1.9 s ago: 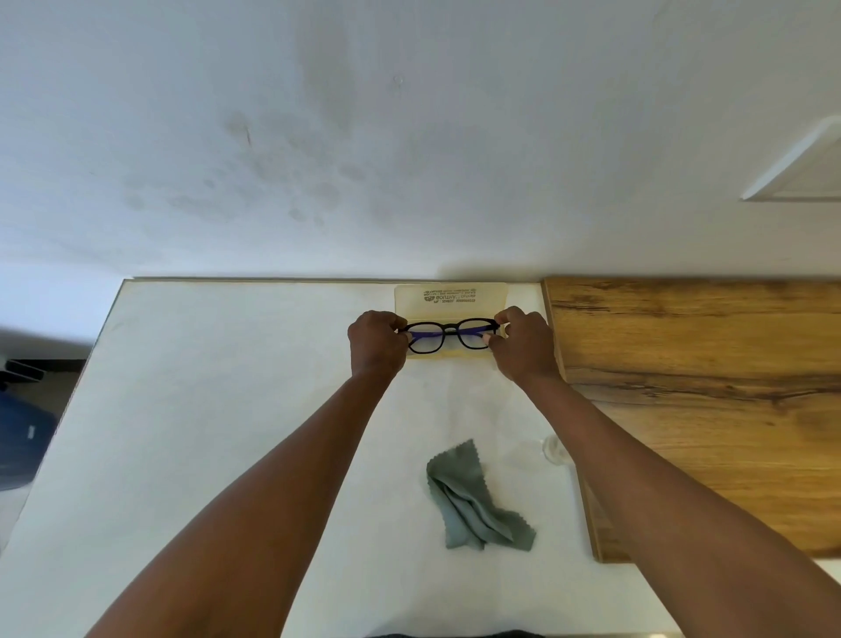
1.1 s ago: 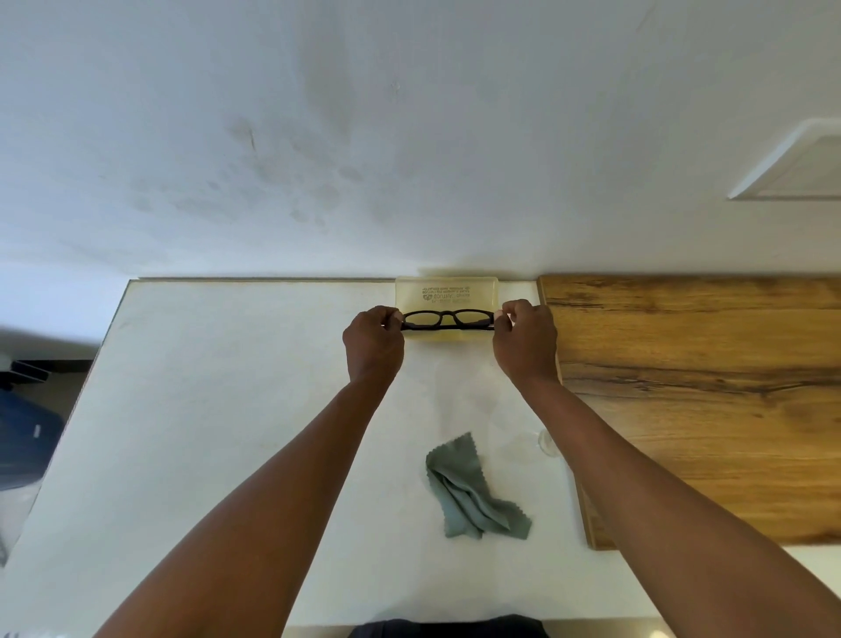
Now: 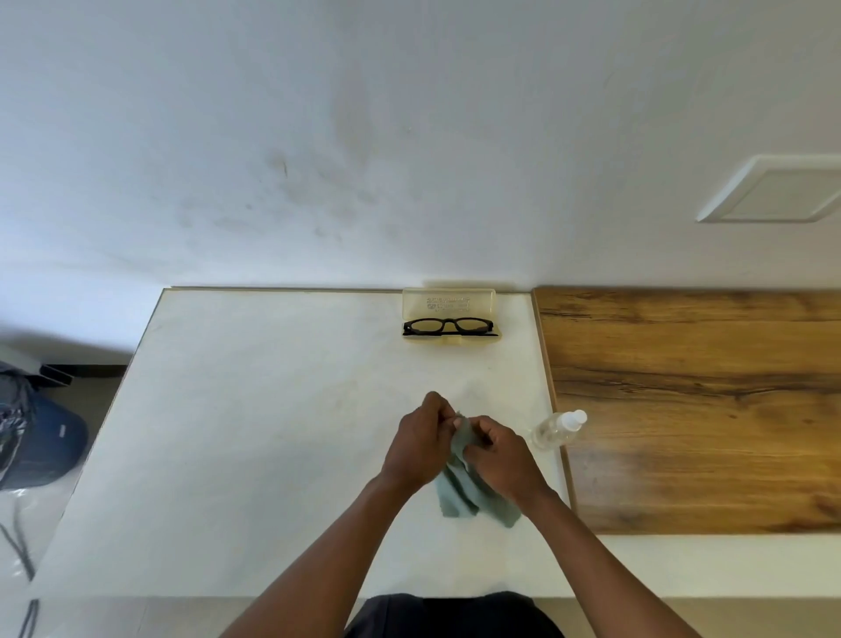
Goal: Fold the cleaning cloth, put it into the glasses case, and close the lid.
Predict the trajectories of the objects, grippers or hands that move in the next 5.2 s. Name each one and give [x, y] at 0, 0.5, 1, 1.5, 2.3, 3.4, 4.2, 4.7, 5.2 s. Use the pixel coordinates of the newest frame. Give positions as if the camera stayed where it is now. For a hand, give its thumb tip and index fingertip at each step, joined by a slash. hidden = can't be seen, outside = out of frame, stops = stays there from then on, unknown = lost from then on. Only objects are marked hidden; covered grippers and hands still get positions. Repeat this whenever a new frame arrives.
green cleaning cloth: [463, 479] [429, 443] [428, 438] [435, 431] [436, 435] [430, 444] [430, 442] [429, 442] [430, 431]
left hand: [452, 417]/[449, 420] [379, 403]/[397, 401] [383, 403]/[388, 384] [404, 438]/[393, 401] [411, 443]/[392, 383] [398, 496]/[373, 436] [365, 513]/[386, 513] [369, 501]/[392, 486] [403, 470]/[399, 468]
right hand: [463, 443]/[454, 433] [482, 417]/[472, 410] [471, 429]/[452, 414] [486, 423]/[478, 378] [483, 425]/[474, 375] [488, 489]/[488, 469] [475, 504]/[471, 504] [472, 504]/[460, 476] [472, 467]/[467, 459]

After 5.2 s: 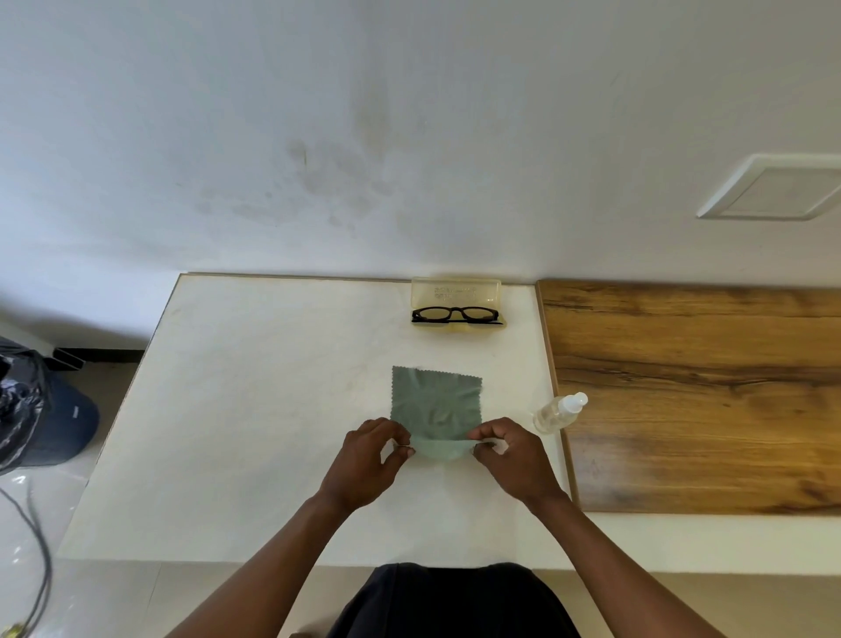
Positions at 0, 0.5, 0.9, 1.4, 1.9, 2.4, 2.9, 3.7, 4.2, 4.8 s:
left hand: [411, 447]/[407, 446] [402, 399]/[406, 401] [402, 374]/[403, 378] [398, 367]/[393, 378] [393, 362]/[385, 378] [397, 404]/[386, 376] [400, 405]/[401, 393] [413, 408]/[393, 368] [415, 408]/[399, 369] [377, 437]/[404, 426]
right hand: [477, 447]/[471, 439] [476, 405]/[471, 396] [477, 385]/[473, 383] [474, 381]/[475, 377] [483, 381]/[486, 372] [477, 416]/[484, 383] [478, 435]/[467, 420] [475, 452]/[463, 434] [471, 412]/[473, 373] [483, 427]/[468, 429]

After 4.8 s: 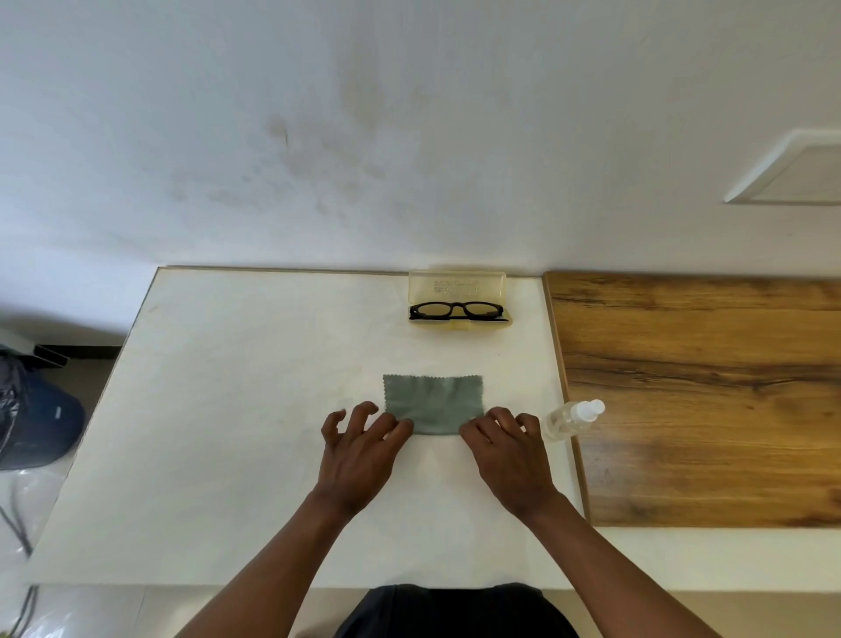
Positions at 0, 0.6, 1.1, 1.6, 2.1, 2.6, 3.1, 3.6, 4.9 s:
left hand: [373, 445]/[402, 433] [403, 437]/[408, 438] [386, 424]/[401, 433] [398, 431]/[411, 430] [391, 411]/[400, 404] [391, 395]/[388, 396] [383, 409]/[390, 407] [379, 422]/[401, 425] [392, 380]/[388, 381]
right hand: [487, 434]/[471, 436] [482, 431]/[472, 430] [486, 429]/[470, 420] [474, 417]/[467, 419] [486, 405]/[481, 390] [485, 396]/[484, 393] [489, 396]/[482, 396] [490, 434]/[473, 427] [478, 383]/[476, 383]

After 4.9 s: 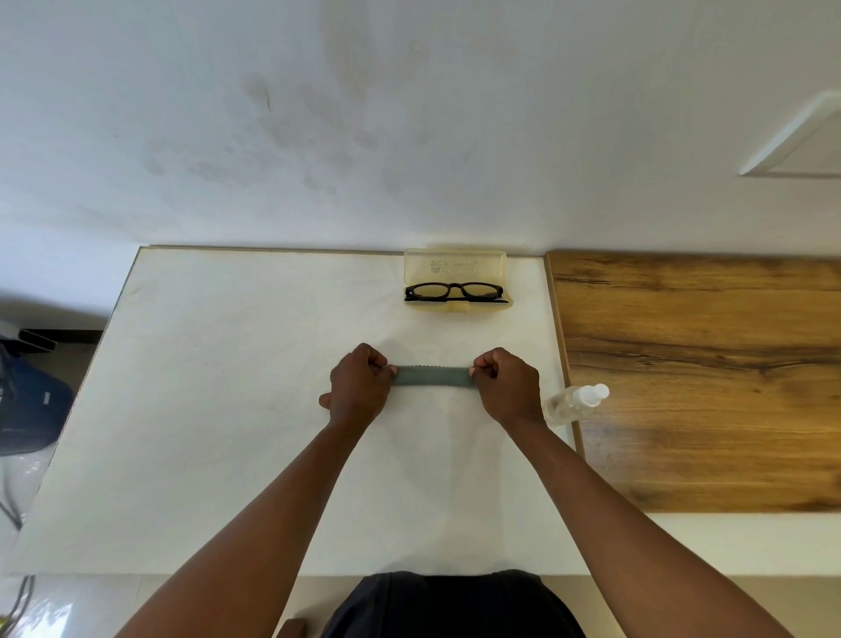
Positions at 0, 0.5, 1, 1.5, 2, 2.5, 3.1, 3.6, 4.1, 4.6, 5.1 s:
green cleaning cloth: [432, 376] [434, 375] [433, 374] [443, 377] [456, 371] [446, 378] [456, 379] [455, 378] [452, 374] [427, 370] [452, 375]
left hand: [388, 364]/[384, 365] [390, 357]/[376, 365] [396, 367]/[389, 371] [410, 361]/[389, 353] [457, 372]/[429, 337] [420, 375]/[413, 377] [436, 369]/[421, 386] [444, 370]/[425, 384] [438, 366]/[422, 380] [414, 368]/[407, 373] [436, 375]/[421, 370]
right hand: [477, 367]/[476, 367] [487, 366]/[482, 355] [477, 421]/[457, 369] [452, 415]/[433, 367] [456, 351]/[460, 350] [477, 369]/[484, 346] [487, 369]/[494, 350] [473, 370]/[481, 366] [472, 361]/[480, 369] [459, 364]/[469, 381] [461, 367]/[474, 359]

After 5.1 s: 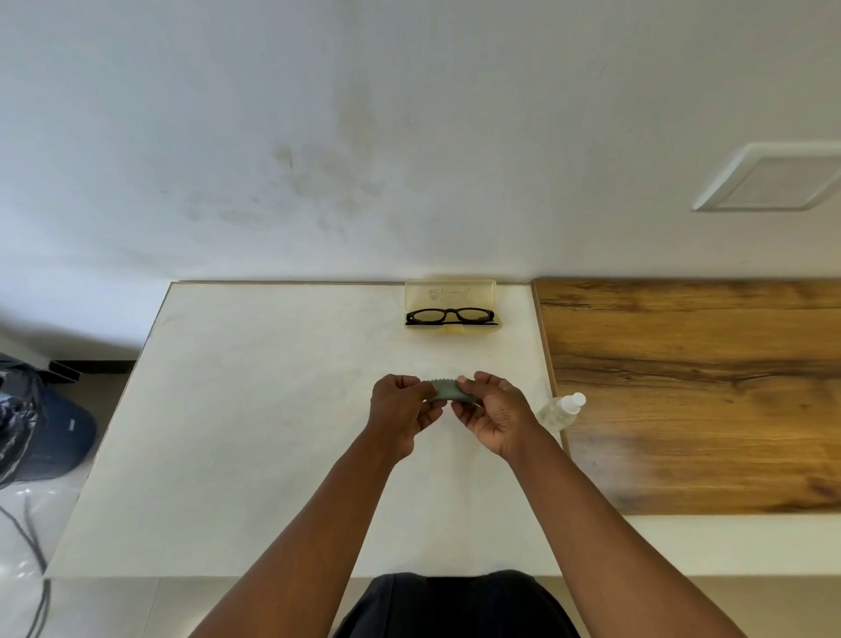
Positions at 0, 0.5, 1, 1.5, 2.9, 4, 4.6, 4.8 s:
green cleaning cloth: [448, 389] [450, 367] [447, 311] [452, 309] [449, 321] stops
translucent yellow glasses case: [451, 305] [451, 305] [451, 305] [451, 305] [450, 310] [449, 328] stops
left hand: [434, 389]/[420, 384] [426, 367]/[425, 356] [427, 316]/[432, 305] [427, 309]/[437, 300] [413, 316]/[418, 311] [404, 338]/[404, 326] [410, 324]/[409, 323] [409, 324]/[404, 310]
right hand: [455, 382]/[468, 375] [466, 365]/[466, 356] [459, 312]/[462, 301] [470, 306]/[466, 299] [486, 282]/[482, 275] [493, 337]/[496, 308] [468, 354]/[463, 322] [469, 359]/[465, 323]

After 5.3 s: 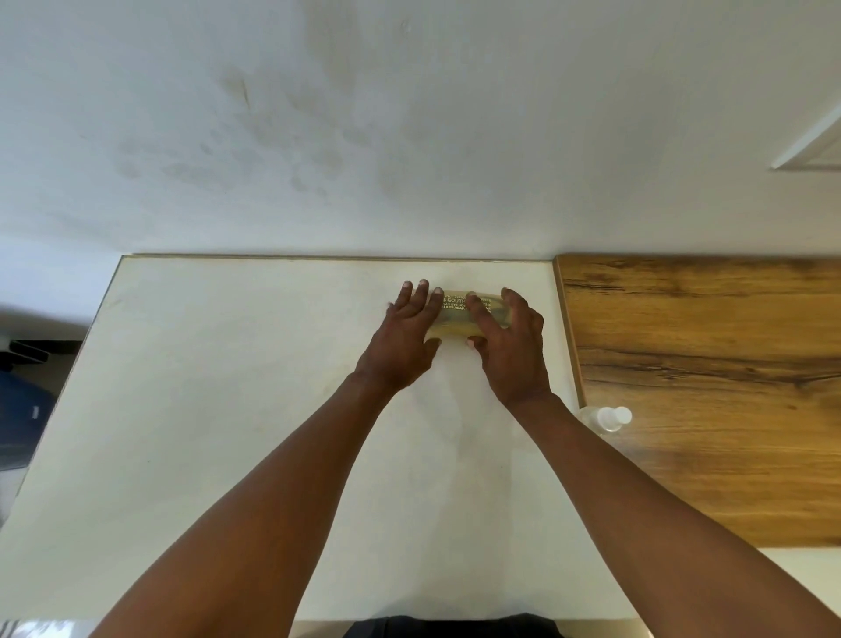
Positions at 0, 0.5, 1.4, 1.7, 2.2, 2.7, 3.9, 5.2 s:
black-framed glasses: hidden hidden [457, 318] [451, 340] [449, 393] [444, 400] stops
green cleaning cloth: [455, 310] [455, 310] [456, 316] [451, 338] [449, 390] [444, 398] stops
translucent yellow glasses case: [455, 314] [457, 312] [457, 320] [451, 341] [449, 396] [444, 404] [441, 411] [441, 411]
small clear spray bottle: [603, 420] [603, 420] [603, 420] [603, 420] [603, 420] [603, 420] [682, 475] [596, 437]
left hand: [430, 336]/[437, 286] [427, 316]/[440, 277] [426, 323]/[395, 308] [419, 344]/[388, 329] [409, 403]/[382, 384] [405, 407]/[378, 387] [588, 426]/[580, 391] [523, 392]/[514, 362]
right hand: [481, 342]/[476, 298] [483, 340]/[480, 295] [495, 313]/[514, 309] [495, 330]/[513, 322] [503, 383]/[512, 372] [500, 391]/[508, 383] [612, 438]/[614, 410] [561, 398]/[559, 374]

